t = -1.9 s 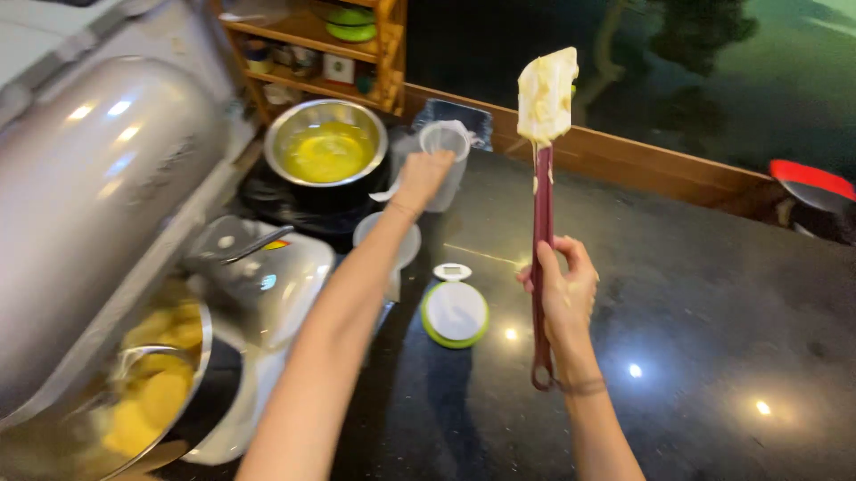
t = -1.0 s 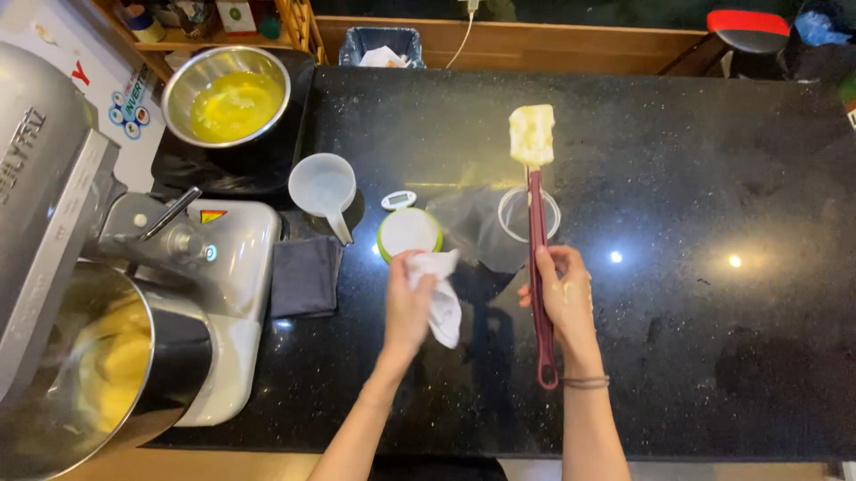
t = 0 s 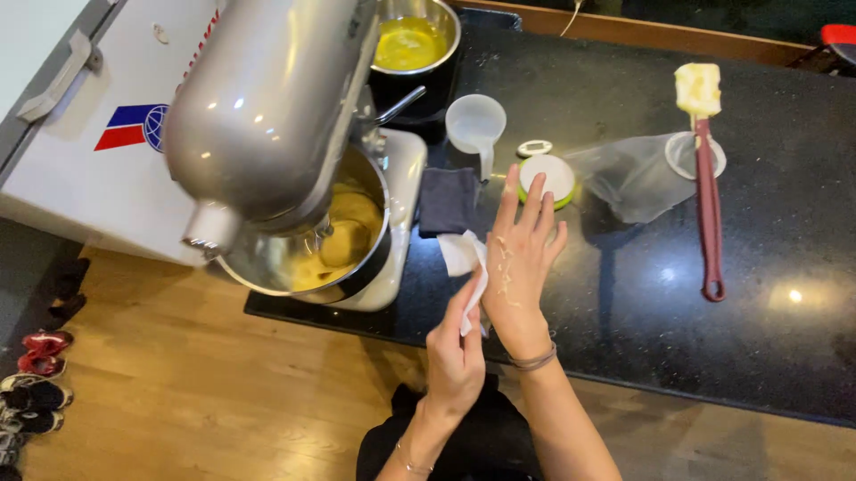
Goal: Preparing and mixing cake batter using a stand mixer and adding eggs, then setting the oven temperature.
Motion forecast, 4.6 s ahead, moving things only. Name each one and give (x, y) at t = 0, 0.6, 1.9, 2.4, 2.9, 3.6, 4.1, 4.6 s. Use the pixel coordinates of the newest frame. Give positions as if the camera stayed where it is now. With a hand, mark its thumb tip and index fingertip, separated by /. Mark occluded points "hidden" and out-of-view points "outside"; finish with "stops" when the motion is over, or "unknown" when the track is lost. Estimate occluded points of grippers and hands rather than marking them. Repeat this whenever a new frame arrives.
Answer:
white paper tissue: (465, 267) (492, 408) (512, 336) (423, 301) (447, 337) (471, 343) (455, 367) (393, 333)
left hand: (474, 310)/(475, 276) (482, 397)/(482, 380) (510, 367)/(519, 346) (430, 339)/(438, 309) (440, 374)/(454, 348) (454, 358)/(448, 340) (447, 384)/(449, 368) (393, 350)/(386, 337)
right hand: (497, 231)/(518, 169) (511, 306)/(533, 256) (494, 333)/(492, 298) (433, 270)/(441, 218) (459, 267)/(459, 225) (449, 332)/(450, 276) (450, 319)/(440, 265) (415, 288)/(412, 243)

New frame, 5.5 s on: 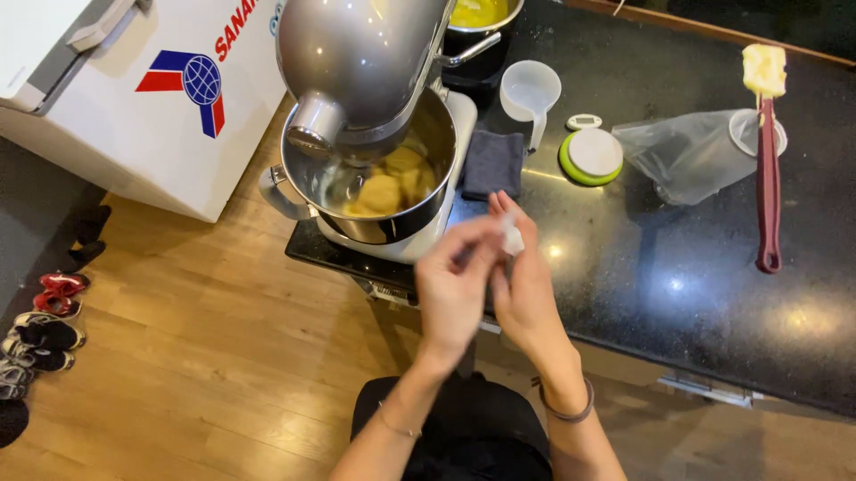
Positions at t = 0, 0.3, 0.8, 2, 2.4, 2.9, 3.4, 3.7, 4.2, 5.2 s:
white paper tissue: (511, 238) (573, 310) (623, 251) (55, 206) (194, 29) outside hidden hidden hidden hidden
dark grey folded cloth: (492, 164) (492, 164) (492, 164) (492, 164) (492, 164) (492, 164) (492, 164) (492, 164) (492, 164) (587, 205)
left hand: (493, 237)/(496, 222) (553, 309)/(557, 305) (607, 279)/(607, 266) (53, 226)/(56, 222) (164, 77)/(179, 72) unknown
right hand: (502, 259)/(505, 199) (559, 252)/(565, 191) (691, 211)/(581, 179) (71, 228)/(81, 200) (190, 52)/(204, 45) outside (244, 4)/(258, 3) (214, 228)/(229, 225) (449, 360)/(484, 363) (546, 239)/(589, 192)

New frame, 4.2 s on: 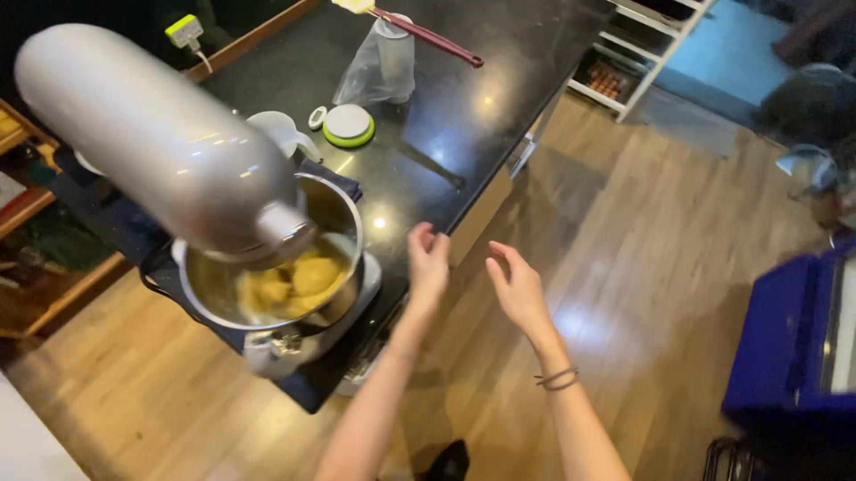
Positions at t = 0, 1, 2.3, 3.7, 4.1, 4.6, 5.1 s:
dark grey folded cloth: (334, 180) (407, 126) (393, 185) (372, 162) stops
left hand: (440, 237)/(427, 227) (392, 131)/(397, 128) (365, 204)/(372, 194) (338, 373)/(329, 382) (334, 372)/(323, 376) (360, 355)/(349, 358) (368, 368)/(357, 369)
right hand: (491, 260)/(500, 237) (427, 155)/(404, 114) (427, 160)/(388, 168) (272, 190)/(269, 193) (281, 177)/(278, 188) (274, 182)/(270, 188) (268, 182)/(264, 190)

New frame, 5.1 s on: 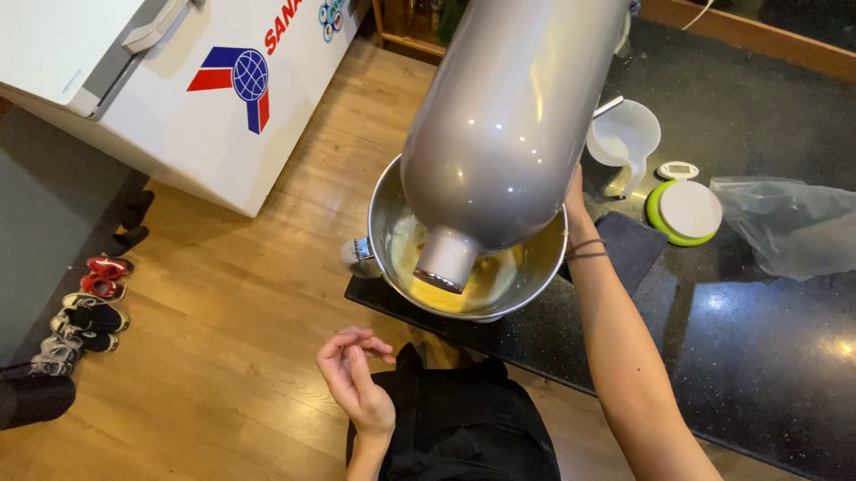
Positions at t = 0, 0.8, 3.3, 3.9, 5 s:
spatula with maroon handle: hidden hidden (682, 349) (667, 363) (445, 311)
left hand: (357, 348)/(354, 336) (345, 343)/(344, 330) (344, 216)/(358, 235) (377, 289)/(363, 269) (378, 285)/(364, 263)
right hand: (549, 150)/(540, 151) (544, 159)/(533, 166) (751, 418)/(756, 413) (646, 353)/(654, 347) (421, 272)/(408, 245)

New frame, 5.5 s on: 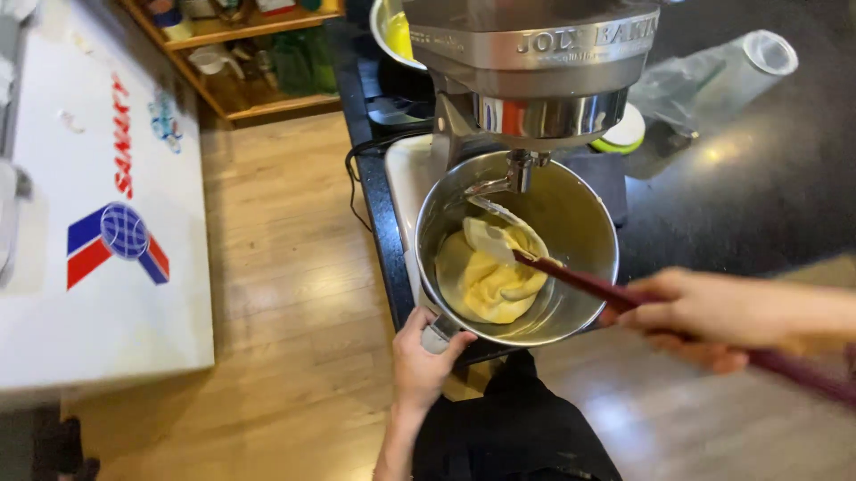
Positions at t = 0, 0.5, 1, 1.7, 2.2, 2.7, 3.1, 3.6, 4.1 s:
spatula with maroon handle: (622, 299) (689, 182) (724, 182) (654, 283) (724, 225) (618, 316) (711, 270) (702, 224) (708, 338)
left hand: (474, 333)/(442, 333) (449, 333)/(422, 330) (464, 330)/(435, 330) (485, 336)/(452, 339) (479, 339)/(451, 337) (477, 340)/(447, 338) (476, 337)/(445, 334) (471, 340)/(443, 336) (464, 343)/(436, 338)
right hand: (617, 319)/(604, 321) (690, 196)/(671, 211) (790, 208)/(765, 164) (737, 282)/(678, 243) (823, 235)/(790, 188) (693, 308)/(635, 257) outside (749, 224)/(768, 177) (788, 336)/(739, 288)

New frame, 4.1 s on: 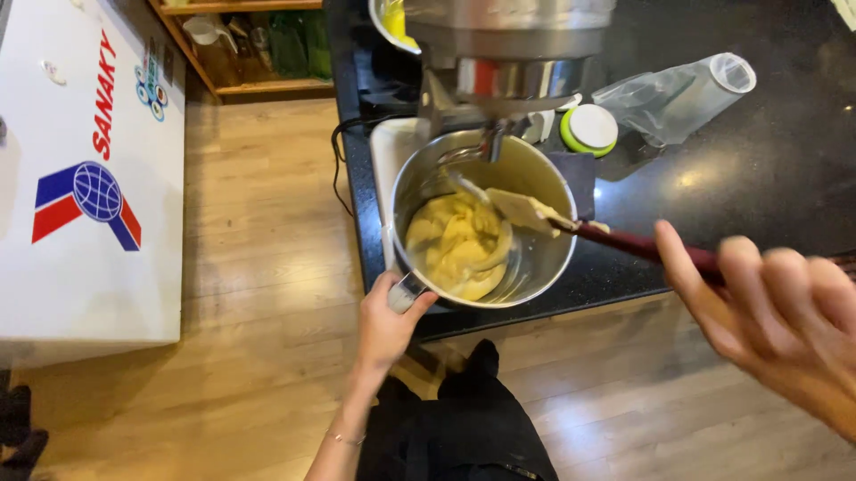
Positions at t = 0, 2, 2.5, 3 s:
spatula with maroon handle: (635, 246) (786, 100) stops
silver stand mixer tilt head: (515, 43) hidden (441, 118) (459, 122)
right hand: (710, 271)/(672, 228) (506, 31)/(483, 72) (469, 145)/(467, 127) (493, 100)/(480, 130)

